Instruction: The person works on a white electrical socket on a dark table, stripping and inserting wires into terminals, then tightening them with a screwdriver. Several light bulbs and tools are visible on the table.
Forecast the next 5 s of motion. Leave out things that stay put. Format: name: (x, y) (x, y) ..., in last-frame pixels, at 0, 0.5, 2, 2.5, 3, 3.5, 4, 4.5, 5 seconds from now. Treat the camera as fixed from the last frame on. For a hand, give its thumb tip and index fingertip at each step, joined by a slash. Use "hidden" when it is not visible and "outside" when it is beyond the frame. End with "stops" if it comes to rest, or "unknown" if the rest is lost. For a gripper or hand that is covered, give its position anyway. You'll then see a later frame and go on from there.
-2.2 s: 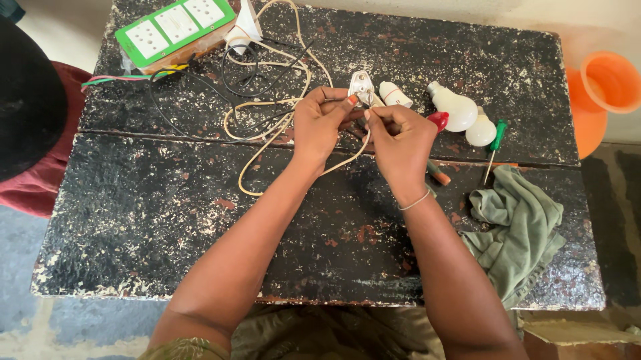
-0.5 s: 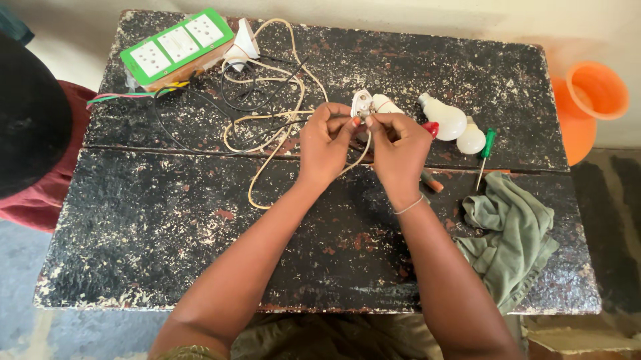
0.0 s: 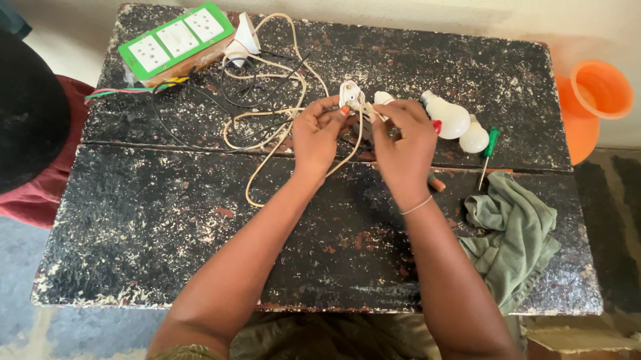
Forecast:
white electrical plug body: (351, 96) (358, 99) (352, 99) (357, 100) (366, 101) (363, 101) (351, 99) (360, 100) (364, 102)
left hand: (344, 111)/(346, 100) (350, 115)/(351, 103) (345, 115)/(345, 104) (348, 115)/(348, 104) (357, 119)/(358, 108) (358, 118)/(357, 78) (350, 116)/(344, 82) (354, 115)/(351, 79) (360, 120)/(356, 83)
right hand: (376, 119)/(377, 108) (371, 121)/(372, 117) (357, 127)/(364, 132) (370, 121)/(371, 116) (377, 118)/(376, 115) (381, 116)/(381, 113) (368, 125)/(368, 114) (377, 121)/(375, 111) (384, 116)/(381, 107)

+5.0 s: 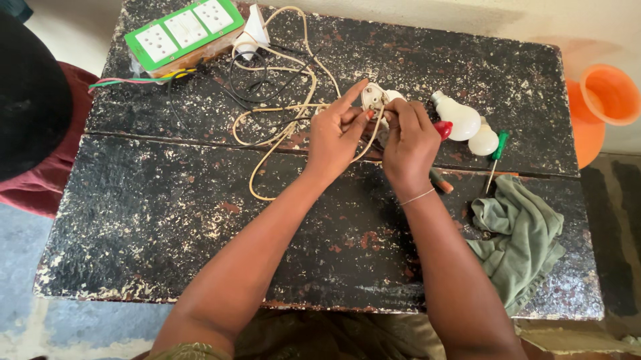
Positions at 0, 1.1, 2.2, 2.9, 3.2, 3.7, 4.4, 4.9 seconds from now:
left hand: (369, 115)/(366, 77) (369, 116)/(367, 80) (367, 115)/(370, 83) (363, 116)/(365, 85) (361, 118)/(363, 87) (364, 115)/(362, 83) (366, 119)/(369, 86) (368, 121)/(378, 89)
right hand: (393, 111)/(391, 103) (384, 116)/(390, 114) (384, 113)/(386, 109) (379, 118)/(379, 114) (377, 118)/(376, 114) (376, 118)/(376, 112) (381, 118)/(382, 115) (386, 115)/(388, 111)

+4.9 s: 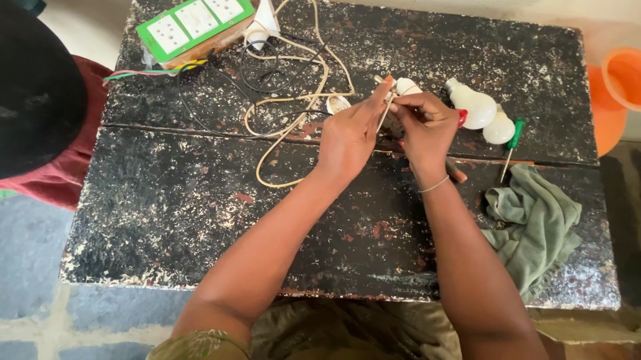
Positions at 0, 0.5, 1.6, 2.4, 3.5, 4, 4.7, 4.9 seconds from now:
white electrical plug body: (388, 92) (376, 85) (384, 88) (395, 93) (379, 86) (380, 86) (382, 92) (383, 93)
left hand: (377, 111)/(389, 78) (373, 103)/(368, 65) (378, 105)/(379, 70) (380, 110)/(393, 85) (375, 105)/(371, 70) (379, 104)/(373, 72) (379, 106)/(379, 76) (379, 108)/(380, 76)

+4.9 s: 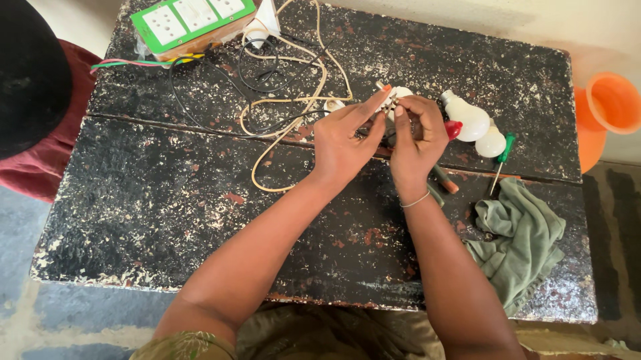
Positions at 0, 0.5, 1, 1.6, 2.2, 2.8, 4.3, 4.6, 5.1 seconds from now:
white electrical plug body: (388, 101) (379, 92) (389, 97) (396, 96) (395, 100) (396, 100) (375, 110) (375, 108) (361, 96)
thin black wire: (244, 93) (243, 90) (239, 89) (240, 87) (240, 90) (240, 88) (238, 85) (233, 83) (233, 85)
left hand: (382, 115)/(386, 84) (369, 106)/(367, 73) (376, 108)/(381, 89) (387, 127)/(379, 127) (387, 131)/(381, 123) (392, 134)/(386, 127) (361, 97)/(381, 90) (365, 101)/(380, 90) (347, 89)/(360, 74)
right hand: (400, 110)/(400, 104) (417, 107)/(417, 99) (397, 110)/(399, 92) (405, 107)/(407, 93) (411, 108)/(405, 92) (408, 102)/(405, 95) (389, 108)/(377, 100) (390, 104)/(390, 99) (376, 119)/(378, 107)

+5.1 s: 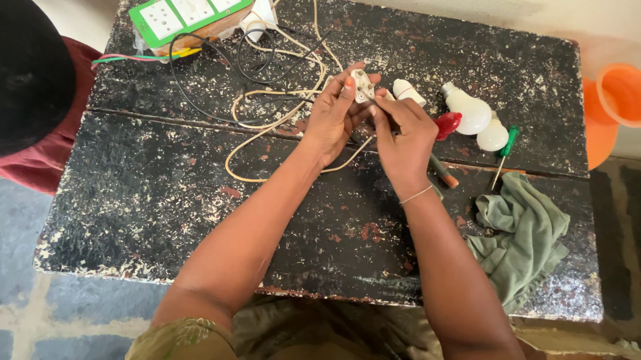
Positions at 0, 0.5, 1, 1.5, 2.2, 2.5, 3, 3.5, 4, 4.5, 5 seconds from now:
white electrical plug body: (362, 86) (364, 110) (365, 117) stops
left hand: (348, 79)/(361, 66) (360, 99)/(364, 98) (362, 94)/(362, 90) (370, 91)/(375, 90) (366, 87)/(381, 82) (378, 97)/(387, 86) (392, 115)/(399, 110) (400, 133)/(404, 125) (399, 133)/(400, 132) (396, 134)/(398, 127) (398, 130)/(397, 127)
right hand: (376, 108)/(378, 96) (384, 107)/(387, 99) (386, 104)/(389, 97) (379, 104)/(384, 98) (382, 101)/(384, 96) (384, 100)/(383, 99) (422, 95)/(396, 92) (410, 104)/(398, 111) (405, 107)/(392, 109) (406, 116)/(396, 119) (408, 108)/(397, 105)

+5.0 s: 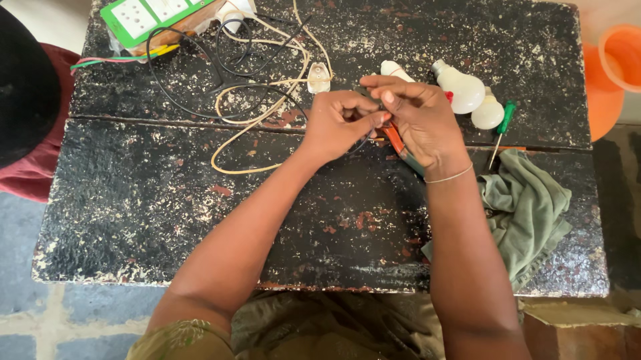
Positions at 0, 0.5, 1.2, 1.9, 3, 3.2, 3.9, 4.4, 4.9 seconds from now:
white electrical plug body: (345, 106) (345, 106) (345, 106) (345, 106) (345, 106) (348, 104) (347, 81) (352, 64) (363, 70)
left hand: (383, 116)/(381, 113) (382, 116)/(378, 114) (380, 117)/(377, 116) (374, 106)/(373, 104) (341, 73)/(346, 73) (351, 94)/(342, 85) (338, 78)/(345, 64) (338, 73)/(341, 57) (349, 74)/(351, 54)
right hand: (389, 93)/(378, 90) (391, 89)/(375, 95) (389, 91)/(377, 89) (381, 92)/(383, 80) (369, 93)/(368, 83) (373, 88)/(368, 88) (370, 91)/(366, 95) (371, 93)/(372, 102) (380, 93)/(384, 105)

